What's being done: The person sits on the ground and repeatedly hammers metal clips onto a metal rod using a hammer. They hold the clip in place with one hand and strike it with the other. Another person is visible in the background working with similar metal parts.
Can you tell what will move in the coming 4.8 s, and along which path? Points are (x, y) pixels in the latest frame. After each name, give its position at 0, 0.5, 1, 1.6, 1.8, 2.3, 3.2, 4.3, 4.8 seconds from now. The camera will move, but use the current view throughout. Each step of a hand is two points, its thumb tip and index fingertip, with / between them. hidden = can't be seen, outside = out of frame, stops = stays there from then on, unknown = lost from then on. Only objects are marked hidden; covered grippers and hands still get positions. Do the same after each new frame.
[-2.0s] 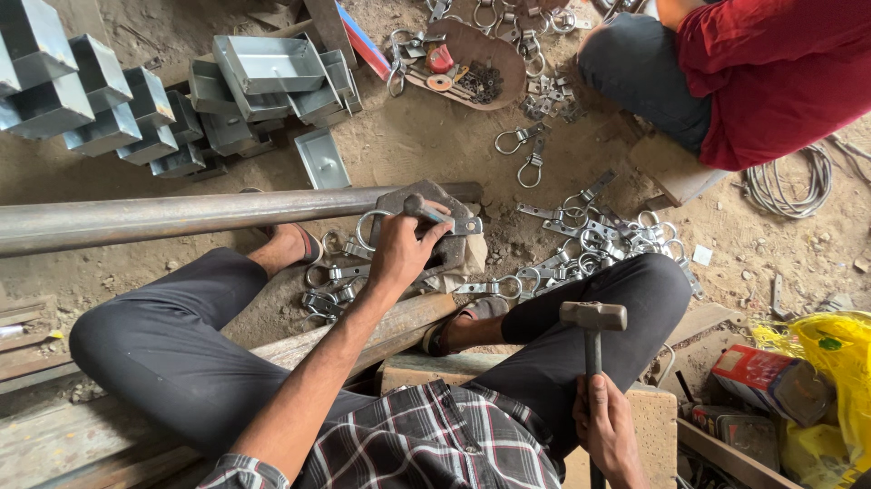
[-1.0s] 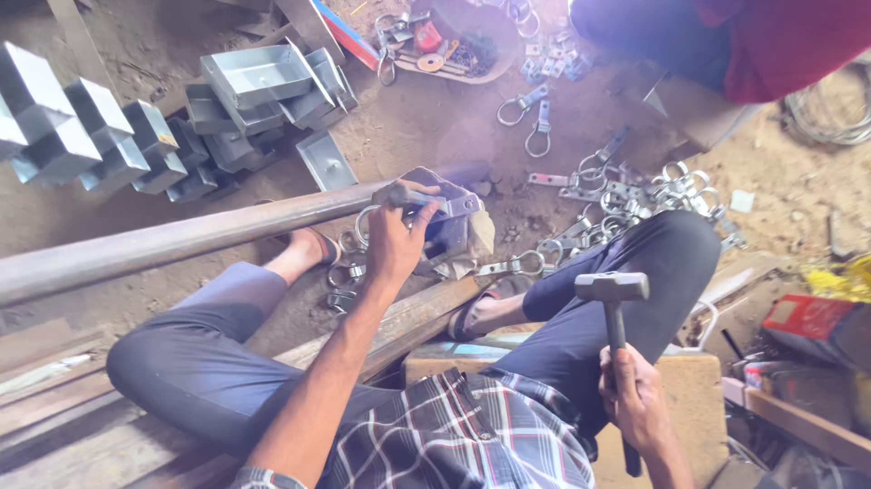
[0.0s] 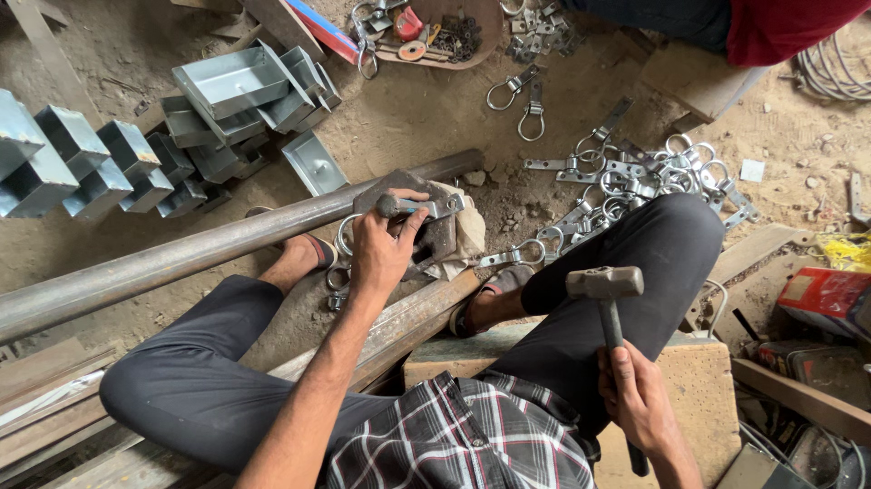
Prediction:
small sledge hammer: (608, 307) (596, 294) (636, 231) (588, 293) (599, 329) (593, 325) (543, 282) (610, 319) (601, 319)
steel punch: (403, 206) (404, 211) (430, 211) (412, 206) (384, 225) (390, 226) (432, 226) (376, 200) (374, 198)
metal strap clip with ring: (429, 211) (415, 219) (375, 238) (371, 244) (398, 229) (409, 228) (381, 238) (402, 218) (404, 212)
left hand: (428, 210)/(421, 200) (430, 217)/(423, 205) (442, 225)/(430, 205) (428, 216)/(422, 208) (401, 226)/(406, 215) (410, 225)/(409, 214) (435, 229)/(433, 220) (396, 199)/(397, 196) (399, 198)/(398, 191)
right hand: (621, 344)/(604, 370) (597, 337)/(570, 334) (614, 280)/(574, 270) (591, 341)/(576, 352) (611, 360)/(583, 364) (599, 358)/(574, 371) (546, 335)/(545, 334) (613, 354)/(586, 367) (604, 352)/(579, 368)

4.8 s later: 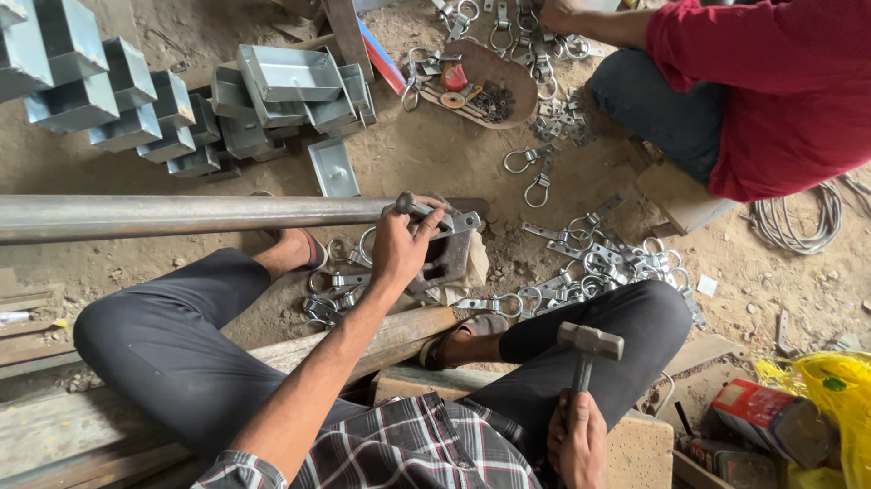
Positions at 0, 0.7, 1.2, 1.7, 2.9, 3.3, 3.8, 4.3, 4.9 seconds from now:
small sledge hammer: (585, 363) (587, 360) (584, 360) (553, 325) (587, 368) (575, 367) (572, 367) (611, 223) (584, 318)
steel punch: (416, 208) (417, 209) (428, 208) (448, 208) (424, 215) (418, 208) (430, 206) (452, 206) (419, 203)
metal strap clip with ring: (440, 227) (441, 226) (442, 227) (427, 232) (439, 236) (440, 230) (445, 231) (420, 247) (430, 239)
left hand: (440, 213)/(439, 207) (442, 212)/(441, 207) (449, 214)/(444, 211) (463, 221)/(442, 234) (444, 223)/(440, 220) (444, 213)/(441, 210) (453, 213)/(445, 211) (464, 222)/(446, 229) (442, 209)/(437, 209)
right hand: (584, 392)/(557, 405) (585, 390)/(558, 404) (584, 388)/(558, 404) (549, 354)/(541, 377) (584, 408)/(563, 417) (580, 400)/(559, 410) (575, 400)/(558, 418) (576, 308)/(563, 311) (578, 360)/(565, 377)

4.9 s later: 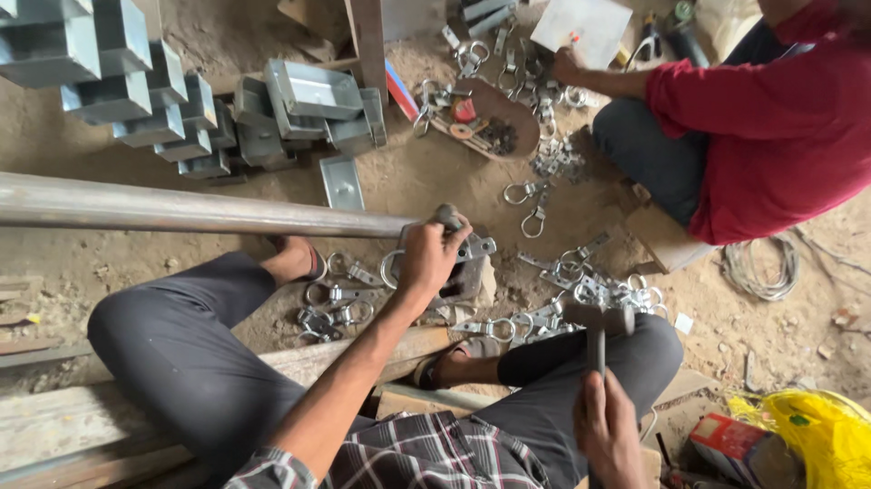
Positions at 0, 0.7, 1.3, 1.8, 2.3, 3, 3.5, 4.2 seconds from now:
small sledge hammer: (597, 338) (582, 367) (580, 369) (581, 368) (581, 368) (558, 271) (529, 252) (589, 382)
steel punch: (448, 219) (446, 234) (447, 233) (443, 234) (458, 231) (478, 237) (479, 245) (434, 238)
metal strap clip with ring: (456, 254) (466, 241) (468, 239) (463, 240) (461, 244) (436, 260) (426, 270) (459, 244)
left hand: (470, 227)/(463, 226) (465, 236)/(463, 232) (469, 232)/(467, 229) (464, 238)/(460, 235) (477, 240)/(466, 232) (491, 247)/(478, 236) (490, 249)/(480, 245) (454, 240)/(450, 234)
right hand: (591, 377)/(577, 394) (581, 397)/(559, 410) (580, 397)/(558, 413) (580, 396)/(559, 413) (583, 398)/(562, 414) (561, 318)/(545, 328) (532, 295)/(532, 313) (594, 414)/(564, 424)

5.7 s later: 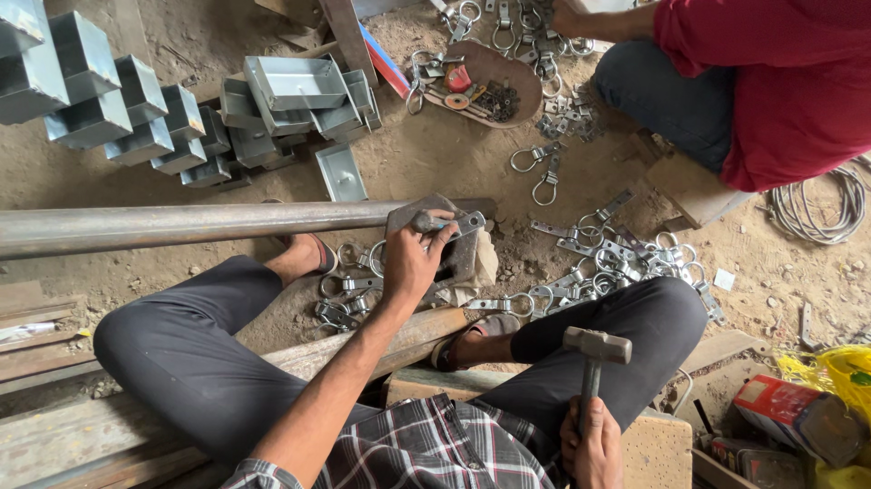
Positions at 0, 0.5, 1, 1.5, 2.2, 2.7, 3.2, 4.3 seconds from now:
small sledge hammer: (593, 365) (595, 369) (561, 318) (483, 212) (553, 263) (644, 387) (619, 369) (613, 364)
steel punch: (433, 224) (445, 221) (456, 218) (470, 215) (454, 216) (423, 201) (435, 212) (445, 218)
metal strap clip with ring: (446, 231) (431, 241) (429, 243) (414, 251) (427, 251) (440, 239) (453, 230) (456, 228)
left hand: (454, 229)/(449, 221) (464, 228)/(460, 223) (470, 226)/(466, 222) (471, 224)/(464, 216) (468, 220)/(463, 219) (446, 216)/(443, 208) (459, 224)/(456, 216) (468, 231)/(467, 222)
right hand: (602, 396)/(571, 413) (601, 402)/(572, 417) (559, 359)/(548, 383) (491, 270)/(491, 291) (560, 319)/(562, 323) (645, 429)/(618, 426) (626, 405)/(593, 418) (620, 399)/(590, 417)

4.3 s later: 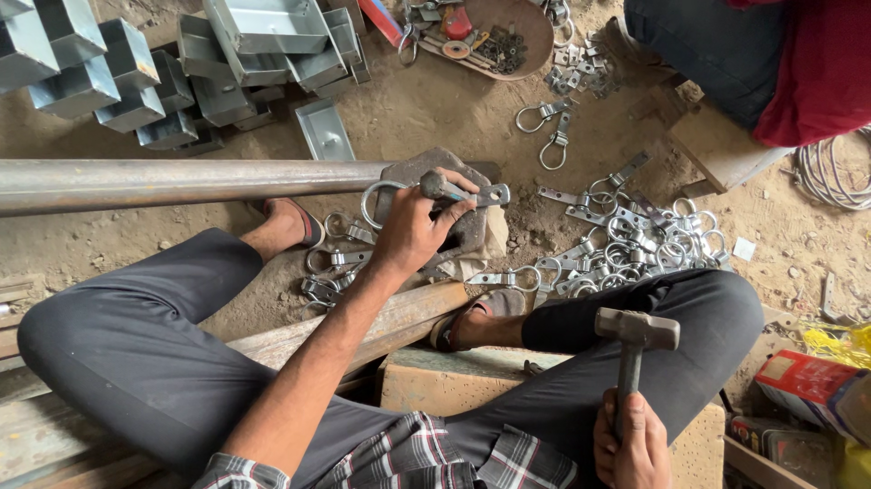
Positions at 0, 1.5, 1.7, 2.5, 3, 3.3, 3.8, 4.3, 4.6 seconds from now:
small sledge hammer: (631, 352) (632, 316) (651, 380) (650, 368) (587, 304) outside (626, 317) (640, 368) (633, 373)
steel punch: (445, 189) (468, 190) (433, 176) (436, 168) (466, 163) (471, 159) (447, 177) (418, 187) (424, 182)
metal strap clip with ring: (457, 200) (415, 214) (448, 197) (457, 192) (431, 207) (421, 210) (429, 220) (447, 197) (449, 196)
left hand: (472, 203)/(469, 194) (480, 206)/(470, 189) (459, 188)/(458, 179) (464, 185)/(458, 176) (480, 185)/(460, 186) (474, 185)/(460, 176) (468, 191)/(456, 184) (447, 192)/(446, 179) (454, 192)/(450, 178)
right hand: (640, 390)/(606, 410) (626, 377)/(608, 387) (654, 419)/(634, 409) (655, 414)/(618, 426) (591, 352)/(587, 368) (689, 237)/(640, 240) (626, 370)/(602, 388) (644, 419)/(612, 423) (640, 421)/(606, 430)

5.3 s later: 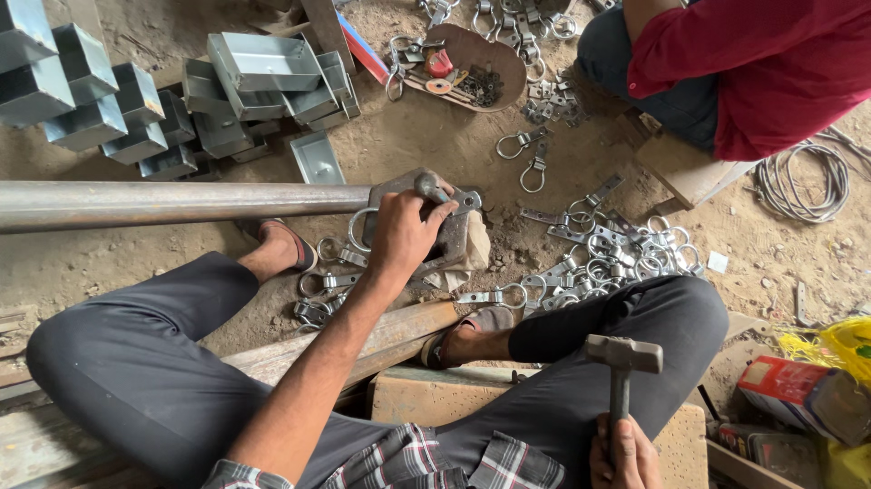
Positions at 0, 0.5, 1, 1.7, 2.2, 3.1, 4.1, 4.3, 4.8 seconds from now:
small sledge hammer: (621, 375) (564, 327) (499, 198) (652, 371) (633, 368) (591, 226) (655, 363) (631, 363) (629, 359)
steel punch: (433, 190) (460, 195) (457, 187) (400, 195) (410, 190) (449, 179) (405, 196) (398, 179) (416, 199)
metal strap clip with ring: (438, 209) (411, 229) (403, 227) (430, 212) (433, 205) (417, 220) (428, 207) (425, 224) (434, 220)
left hand: (455, 205)/(450, 196) (467, 214)/(455, 199) (456, 204)/(453, 206) (430, 200)/(422, 191) (438, 196)/(433, 185) (458, 192)/(444, 192) (434, 205)/(435, 197) (423, 193)/(428, 188) (442, 217)/(439, 210)
right hand: (629, 416)/(600, 431) (569, 378)/(569, 388) (516, 263)/(521, 270) (652, 416)/(619, 416) (643, 412)/(608, 427) (578, 304)/(572, 319) (646, 404)/(620, 406) (620, 411)/(613, 411) (633, 402)/(601, 418)

